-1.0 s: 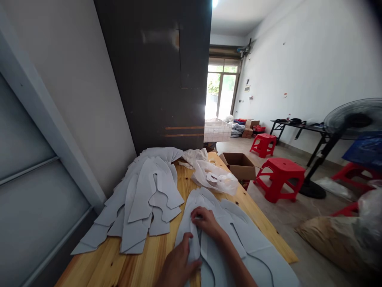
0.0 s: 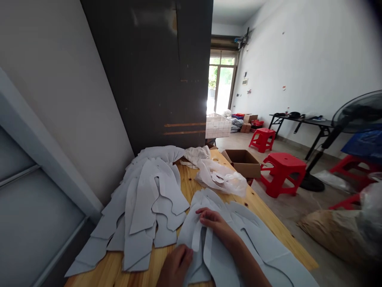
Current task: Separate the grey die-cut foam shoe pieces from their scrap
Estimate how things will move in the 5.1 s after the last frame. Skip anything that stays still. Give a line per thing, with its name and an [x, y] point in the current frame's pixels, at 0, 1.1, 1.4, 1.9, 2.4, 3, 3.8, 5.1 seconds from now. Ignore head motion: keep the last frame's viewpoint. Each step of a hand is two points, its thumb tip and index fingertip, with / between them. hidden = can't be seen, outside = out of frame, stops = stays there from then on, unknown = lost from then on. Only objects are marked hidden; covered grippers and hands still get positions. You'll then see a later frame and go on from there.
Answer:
grey foam shoe upper piece: [191, 228] [186, 233] [186, 231] [185, 242] stops
white U-shaped adhesive strip: [198, 230] [194, 231] [194, 231] [193, 242] [192, 245] stops
left hand: [191, 249]/[190, 266] [186, 258]/[183, 269] [185, 260]/[183, 268] [178, 275]/[176, 283] [176, 274]/[177, 283] [175, 275]/[177, 284] [177, 280]/[187, 265] unknown
right hand: [201, 220]/[202, 223] [198, 219]/[196, 219] [199, 220]/[197, 221] [200, 231]/[197, 233] [199, 232]/[196, 233] [199, 231]/[196, 234] [197, 237]/[195, 234] [194, 232]/[194, 232]

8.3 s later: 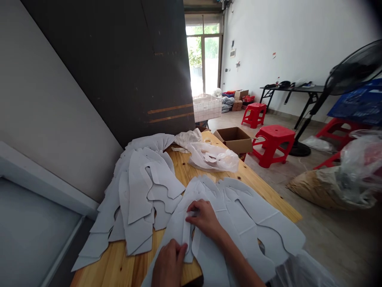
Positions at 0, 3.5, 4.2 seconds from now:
grey foam shoe upper piece: [180, 223] [190, 206] [190, 203]
white U-shaped adhesive strip: [187, 226] [191, 214] [191, 214]
left hand: [181, 243]/[181, 259] [178, 214]/[182, 215] [183, 213]/[186, 219]
right hand: [188, 220]/[187, 213] [197, 211]/[197, 215] [198, 212]/[196, 216]

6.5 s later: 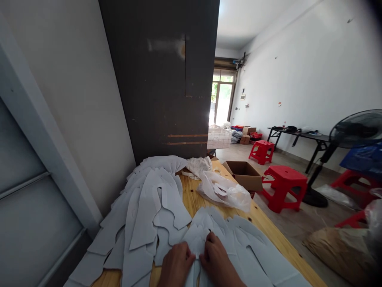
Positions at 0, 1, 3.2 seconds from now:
left hand: [189, 255]/[190, 259] [185, 251]/[180, 236] unknown
right hand: [206, 256]/[201, 258] [209, 250]/[205, 249] [208, 247]/[211, 255]

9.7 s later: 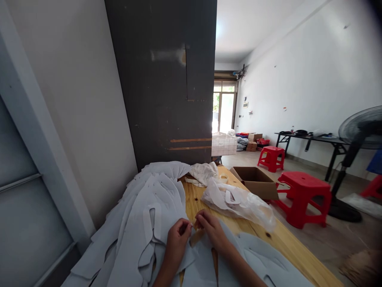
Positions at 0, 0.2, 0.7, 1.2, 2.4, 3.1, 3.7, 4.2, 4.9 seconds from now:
white U-shaped adhesive strip: [194, 227] [193, 230] [192, 223] [191, 223] [201, 221] [204, 238] [202, 242] [199, 240] [192, 236]
tan backing paper: [198, 234] [195, 236] [194, 232] [200, 235] [212, 211] [206, 219] [208, 213] [208, 231] [205, 223]
left hand: [194, 223]/[191, 230] [195, 224]/[193, 230] [194, 223]/[191, 230] [190, 220]/[185, 230] [195, 225]/[188, 235] [201, 230]/[201, 237] [201, 228]/[194, 240] [200, 229]/[193, 239] [193, 224]/[189, 235]
right hand: [197, 215]/[197, 223] [194, 224]/[194, 227] [195, 221]/[198, 225] [205, 205]/[205, 212] [216, 202]/[217, 209] [204, 211]/[207, 212] [201, 217]/[205, 224] [207, 208]/[214, 215] [203, 217]/[210, 221]

